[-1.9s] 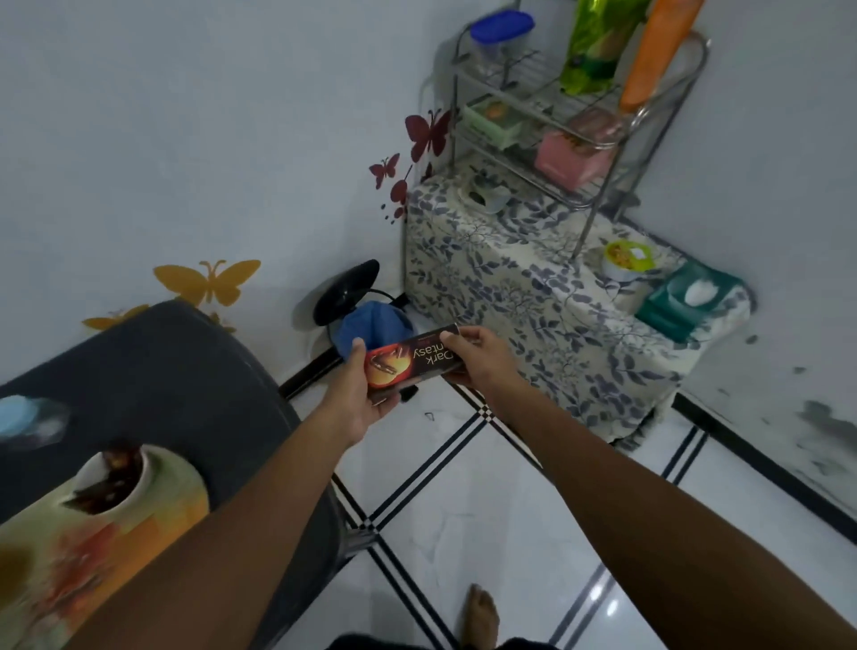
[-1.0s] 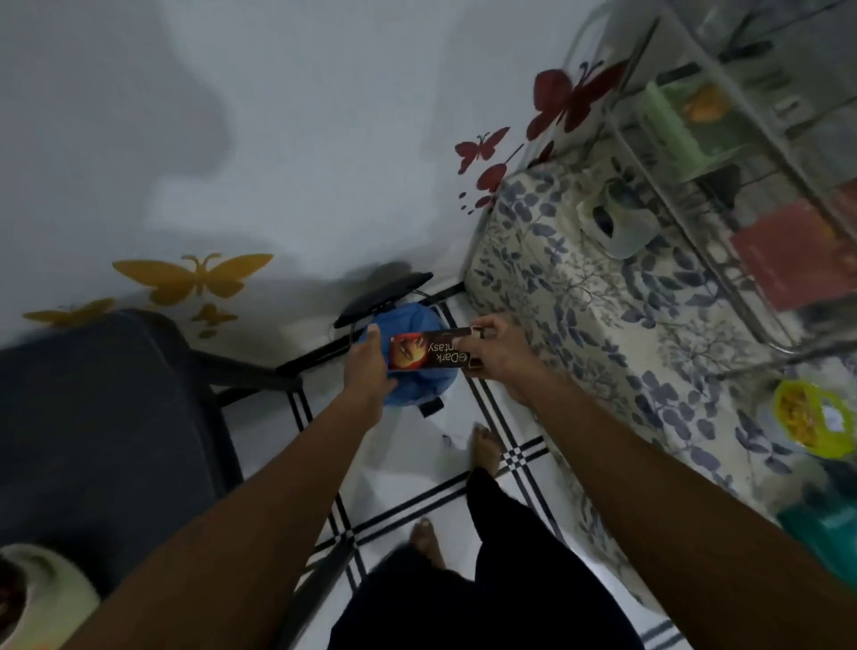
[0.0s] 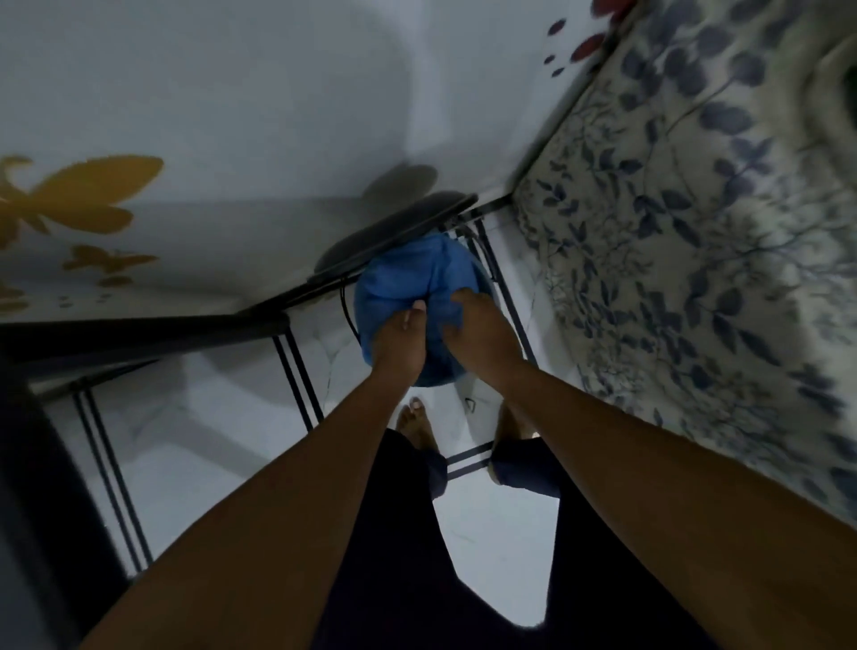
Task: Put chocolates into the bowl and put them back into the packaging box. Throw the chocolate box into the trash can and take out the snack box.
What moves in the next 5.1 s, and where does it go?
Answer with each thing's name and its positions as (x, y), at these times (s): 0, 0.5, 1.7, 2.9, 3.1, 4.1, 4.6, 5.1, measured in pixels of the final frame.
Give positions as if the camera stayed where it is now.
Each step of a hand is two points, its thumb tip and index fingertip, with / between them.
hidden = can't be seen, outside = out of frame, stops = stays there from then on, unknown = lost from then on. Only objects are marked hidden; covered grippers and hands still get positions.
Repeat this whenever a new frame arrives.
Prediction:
right hand: (446, 323)/(452, 310) outside outside outside outside unknown

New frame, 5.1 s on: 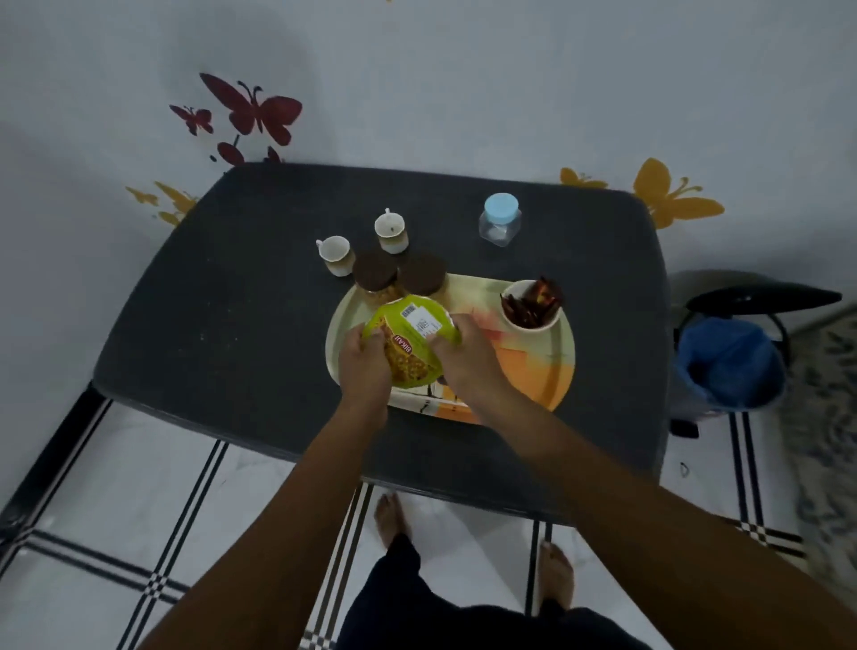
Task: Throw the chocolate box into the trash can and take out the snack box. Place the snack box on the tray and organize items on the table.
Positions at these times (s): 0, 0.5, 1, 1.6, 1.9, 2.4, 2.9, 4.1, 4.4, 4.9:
snack tub with lime green lid: (410, 340) (363, 346) (355, 337) stops
small clear jar: (498, 227) (498, 227) (498, 227) (498, 227) (498, 227) (478, 237) (432, 211) (214, 278) (239, 299) (254, 307)
round light blue lid: (501, 206) (501, 206) (501, 206) (501, 206) (501, 206) (486, 221) (459, 198) (264, 279) (284, 308) (298, 329)
left hand: (373, 330)/(382, 324) (344, 327)/(351, 323) (368, 286)/(355, 256) (454, 298)/(447, 257) (451, 304)/(446, 260) (454, 303)/(448, 261) (403, 212)/(422, 214) (222, 269)/(238, 282) (250, 305)/(247, 298) (262, 336)/(266, 302)
right hand: (431, 331)/(432, 321) (384, 345)/(388, 336) (425, 315)/(430, 307) (480, 230)/(498, 197) (479, 240)/(492, 194) (476, 244)/(483, 210) (418, 206)/(463, 175) (243, 286)/(271, 261) (272, 323)/(289, 294) (292, 341)/(303, 317)

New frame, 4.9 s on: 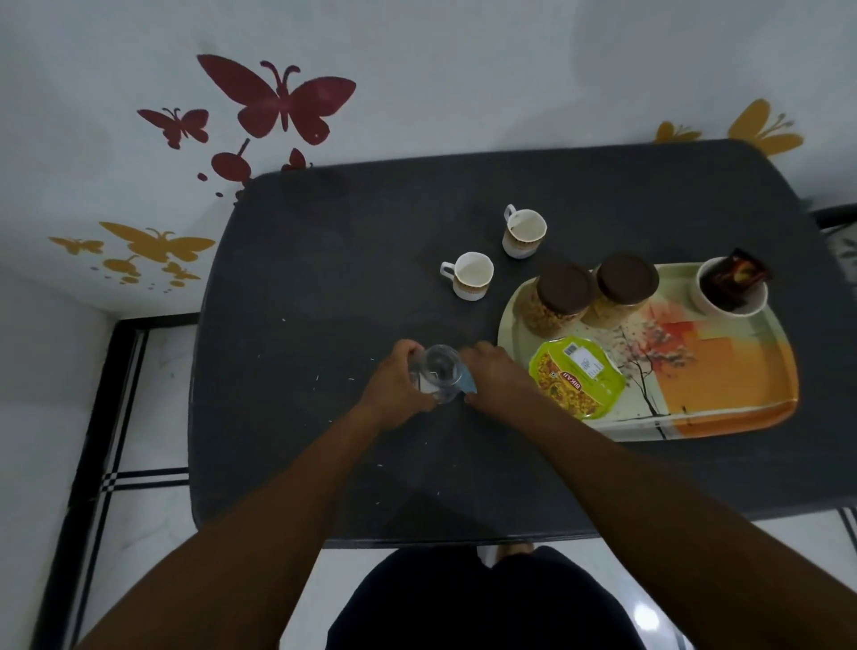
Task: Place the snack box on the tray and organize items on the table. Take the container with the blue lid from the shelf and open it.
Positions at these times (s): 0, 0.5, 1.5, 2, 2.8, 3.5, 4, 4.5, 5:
left hand: (444, 404)/(423, 358) (424, 410)/(418, 365) (565, 173)/(531, 142) unknown
right hand: (468, 397)/(461, 363) (475, 398)/(459, 355) (637, 214)/(662, 141) unknown

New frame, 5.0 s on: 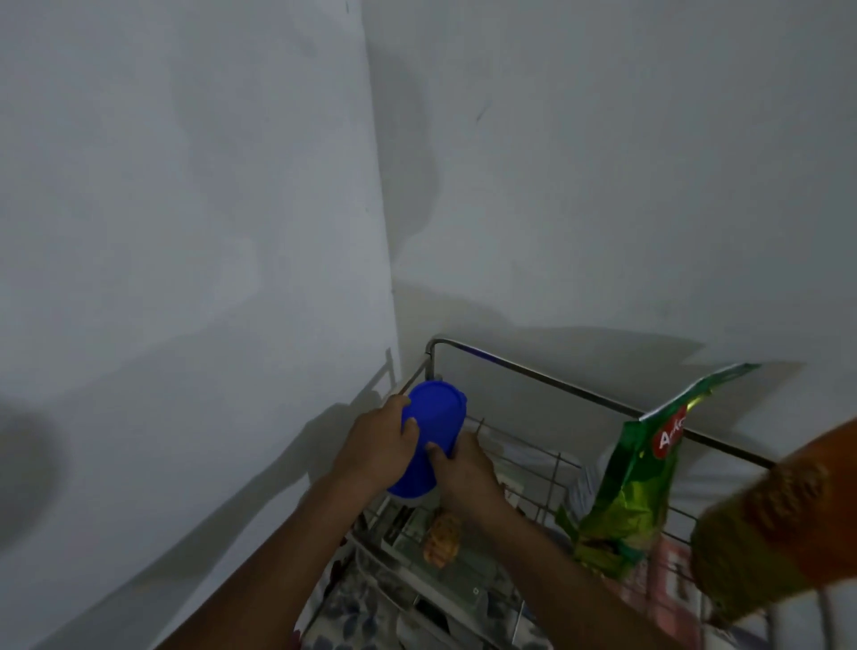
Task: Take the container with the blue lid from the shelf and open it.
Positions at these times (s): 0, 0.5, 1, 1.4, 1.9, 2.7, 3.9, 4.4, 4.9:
clear oval plastic container: (426, 511) (425, 523) outside hidden hidden hidden hidden hidden hidden
oval dark blue lid: (427, 437) (424, 475) outside hidden hidden hidden hidden hidden hidden
left hand: (410, 410)/(406, 390) (385, 450)/(385, 425) outside unknown
right hand: (429, 439)/(439, 450) (448, 473)/(458, 501) outside unknown

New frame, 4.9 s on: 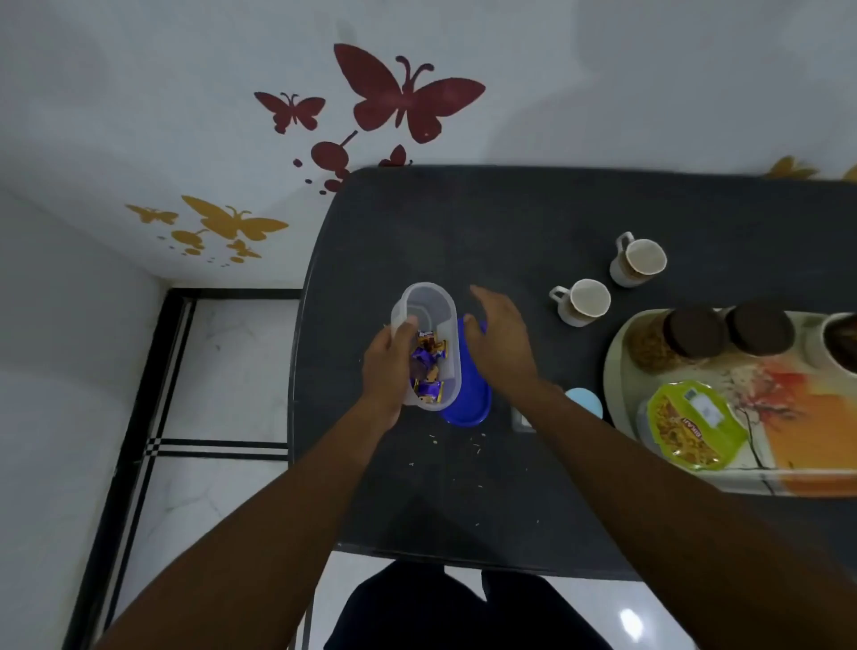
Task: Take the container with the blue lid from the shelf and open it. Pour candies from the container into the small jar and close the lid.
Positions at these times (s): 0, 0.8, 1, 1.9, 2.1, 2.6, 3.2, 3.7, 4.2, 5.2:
clear oval plastic container: (427, 346) (497, 374) (485, 370) (495, 375) (514, 387) (512, 388) (490, 382) (507, 395) (513, 391) (517, 388)
purple and gold wrapped candies: (427, 367) (487, 391) (485, 387) (493, 405) (499, 404) (502, 400) (535, 404) (501, 402) (515, 384) hidden
left hand: (410, 324)/(420, 331) (500, 335)/(488, 362) (479, 331)/(470, 364) (490, 339)/(484, 366) (522, 350)/(506, 372) (516, 345)/(505, 376) (489, 346)/(479, 375) (525, 358)/(497, 375) (529, 349)/(510, 374) (524, 353)/(505, 360)
right hand: (468, 319)/(471, 290) (498, 369)/(487, 352) (515, 350)/(513, 350) (502, 408)/(497, 356) (502, 423)/(501, 349) (531, 378)/(519, 378) (543, 398)/(538, 390) (501, 404)/(503, 382) (524, 386)/(518, 380) (503, 382)/(516, 364)

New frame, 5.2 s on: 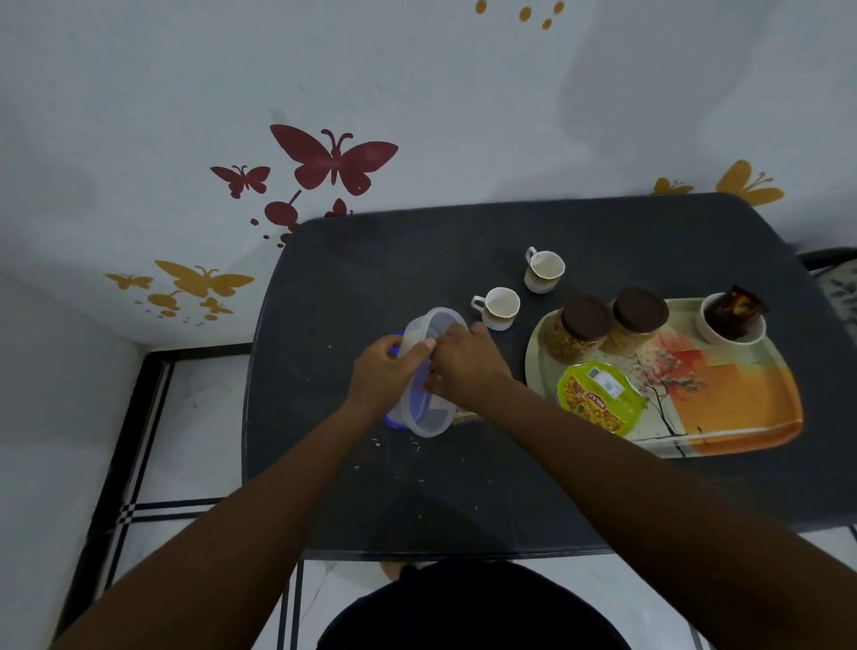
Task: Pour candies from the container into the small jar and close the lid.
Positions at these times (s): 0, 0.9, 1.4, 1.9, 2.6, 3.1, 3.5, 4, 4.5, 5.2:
small clear jar: (466, 415) (466, 415) (466, 415) (466, 415) (466, 415) (466, 415) (466, 415) (466, 415) (466, 415) (470, 398)
clear oval plastic container: (428, 373) (390, 367) (330, 366) (325, 366) (356, 352) (373, 344) (377, 345) (366, 364) (376, 384) (383, 383)
oval dark blue lid: (398, 402) (398, 402) (378, 359) (362, 352) (354, 329) (367, 325) (372, 328) (363, 348) (374, 373) (381, 373)
left hand: (427, 339)/(420, 352) (391, 338)/(372, 347) (340, 349)/(310, 344) (334, 350)/(311, 349) (357, 327)/(375, 336) (379, 305)/(391, 312) (372, 305)/(390, 318) (360, 317)/(371, 345) (365, 362)/(372, 368) (478, 427)/(465, 352)
right hand: (421, 372)/(433, 357) (450, 382)/(455, 362) (374, 380)/(403, 345) (364, 388)/(406, 335) (356, 337)/(402, 321) (382, 318)/(415, 292) (405, 309)/(396, 314) (391, 332)/(384, 343) (392, 369)/(393, 366) (495, 376)/(489, 357)

